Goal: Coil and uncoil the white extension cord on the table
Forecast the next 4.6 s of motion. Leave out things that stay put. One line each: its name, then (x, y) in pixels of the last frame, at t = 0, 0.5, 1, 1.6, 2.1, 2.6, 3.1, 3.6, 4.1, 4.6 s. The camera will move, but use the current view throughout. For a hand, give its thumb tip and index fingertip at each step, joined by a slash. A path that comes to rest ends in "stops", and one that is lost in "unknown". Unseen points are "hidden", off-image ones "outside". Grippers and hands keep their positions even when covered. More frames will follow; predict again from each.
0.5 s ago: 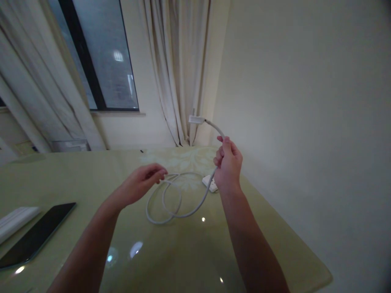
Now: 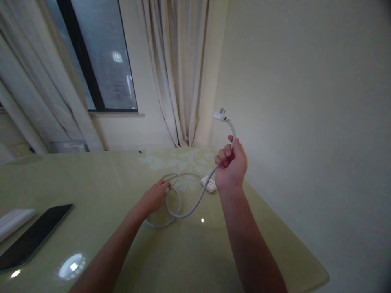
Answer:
white extension cord: (185, 191) (186, 192) (189, 190) (186, 184) (174, 181) (172, 183) (167, 181) (169, 183) (174, 182) (182, 190)
left hand: (164, 192)/(171, 187) (165, 176)/(166, 176) (167, 178)/(167, 179) (155, 164)/(150, 172) (133, 157)/(134, 158) (128, 156)/(135, 147) (121, 156)/(127, 149) (119, 154)/(125, 147) (125, 156)/(129, 148) (152, 163)/(156, 157)
right hand: (237, 134)/(230, 137) (236, 135)/(231, 139) (212, 139)/(218, 139) (195, 146)/(200, 144) (203, 143)/(198, 141) (192, 148)/(190, 150) (182, 169)/(177, 164) (215, 145)/(199, 142) (226, 157)/(218, 156) (192, 153)/(187, 157)

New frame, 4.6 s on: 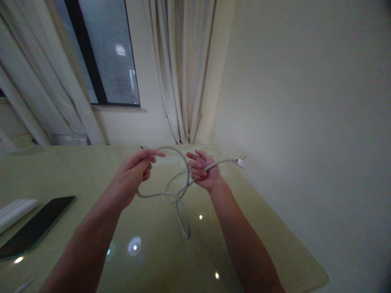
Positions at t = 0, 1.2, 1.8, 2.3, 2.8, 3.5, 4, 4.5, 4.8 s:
white extension cord: (183, 187) (182, 181) (180, 187) (180, 188) (181, 185) (186, 185) (192, 199) (188, 202) (190, 204)
left hand: (155, 158)/(159, 153) (177, 166)/(174, 171) (158, 160)/(157, 162) (155, 159)/(154, 161) (154, 160)/(155, 161) (159, 170)/(160, 172) (162, 206)/(165, 188) (161, 200)/(159, 191) (166, 195)/(148, 200)
right hand: (194, 151)/(190, 154) (174, 153)/(169, 156) (189, 149)/(183, 152) (199, 144)/(195, 147) (208, 142)/(202, 133) (228, 139)/(219, 132) (269, 176)/(265, 168) (232, 176)/(227, 176) (228, 183)/(225, 182)

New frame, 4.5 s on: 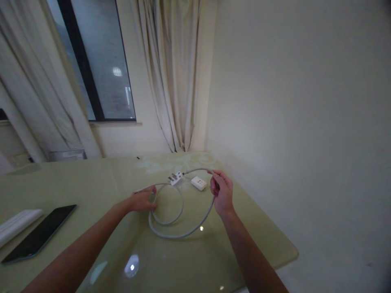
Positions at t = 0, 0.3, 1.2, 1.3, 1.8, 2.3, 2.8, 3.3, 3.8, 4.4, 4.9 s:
white extension cord: (180, 202) (182, 203) (166, 190) (167, 191) (170, 195) (163, 198) (163, 197) (160, 192) (155, 185) (163, 196) (155, 182)
left hand: (156, 204)/(155, 196) (161, 198)/(144, 204) (127, 181)/(125, 185) (120, 181)/(121, 189) (115, 190)/(117, 190) (121, 187)/(124, 189) (158, 198)/(160, 201) (169, 206)/(170, 199) (86, 147)/(87, 162) (156, 171)/(155, 179) (92, 153)/(93, 156)
right hand: (213, 173)/(210, 174) (213, 181)/(212, 181) (221, 177)/(219, 173) (218, 179)/(219, 173) (206, 183)/(203, 183) (193, 194)/(192, 198) (182, 206)/(176, 210) (175, 211)/(171, 217) (162, 171)/(165, 177) (158, 181)/(158, 182) (157, 177)/(159, 179)

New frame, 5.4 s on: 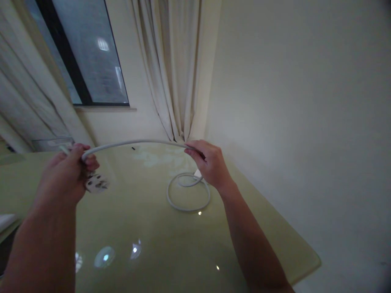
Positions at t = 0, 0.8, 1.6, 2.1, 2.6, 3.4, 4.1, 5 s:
white extension cord: (165, 167) (161, 173) (184, 182) (118, 156) (160, 149) (158, 174) (150, 181) (166, 176)
right hand: (186, 151)/(182, 149) (164, 164)/(169, 164) (177, 154)/(181, 155) (175, 174)/(172, 174) (193, 143)/(195, 143) (175, 164)/(176, 165) (163, 175)/(170, 178) (200, 142)/(201, 148)

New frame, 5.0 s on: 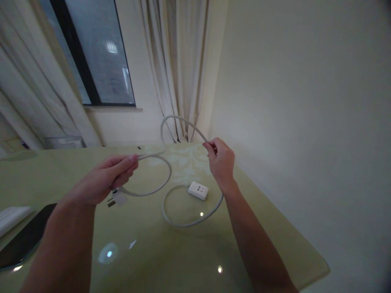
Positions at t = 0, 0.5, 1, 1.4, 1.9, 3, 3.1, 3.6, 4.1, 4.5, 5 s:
white extension cord: (171, 175) (165, 172) (159, 175) (159, 189) (161, 203) (178, 179) (180, 181) (162, 168) (168, 168) (184, 164) (175, 154)
right hand: (206, 143)/(206, 149) (197, 152)/(197, 158) (168, 176)/(174, 178) (167, 195)/(167, 196) (163, 203)/(158, 198) (182, 159)/(179, 157) (177, 161)/(175, 160) (186, 152)/(186, 152) (199, 144)/(194, 142) (226, 130)/(219, 133) (182, 159)/(183, 155)

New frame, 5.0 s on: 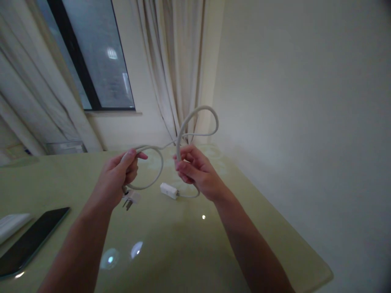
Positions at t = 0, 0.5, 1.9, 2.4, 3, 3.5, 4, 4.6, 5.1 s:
white extension cord: (171, 159) (168, 170) (154, 171) (173, 194) (175, 190) (164, 186) (151, 181) (175, 176) (176, 174)
left hand: (138, 150)/(143, 159) (133, 150)/(140, 155) (138, 155)/(135, 163) (147, 167)/(145, 170) (158, 162)/(158, 156) (147, 160)/(157, 151) (129, 152)/(134, 145) (155, 161)/(157, 174) (161, 157)/(172, 164)
right hand: (176, 164)/(178, 159) (209, 159)/(204, 153) (168, 142)/(184, 148) (161, 160)/(176, 164) (165, 186)/(170, 191) (164, 189)/(161, 186) (191, 165)/(191, 162) (216, 138)/(208, 147) (187, 168)/(181, 172)

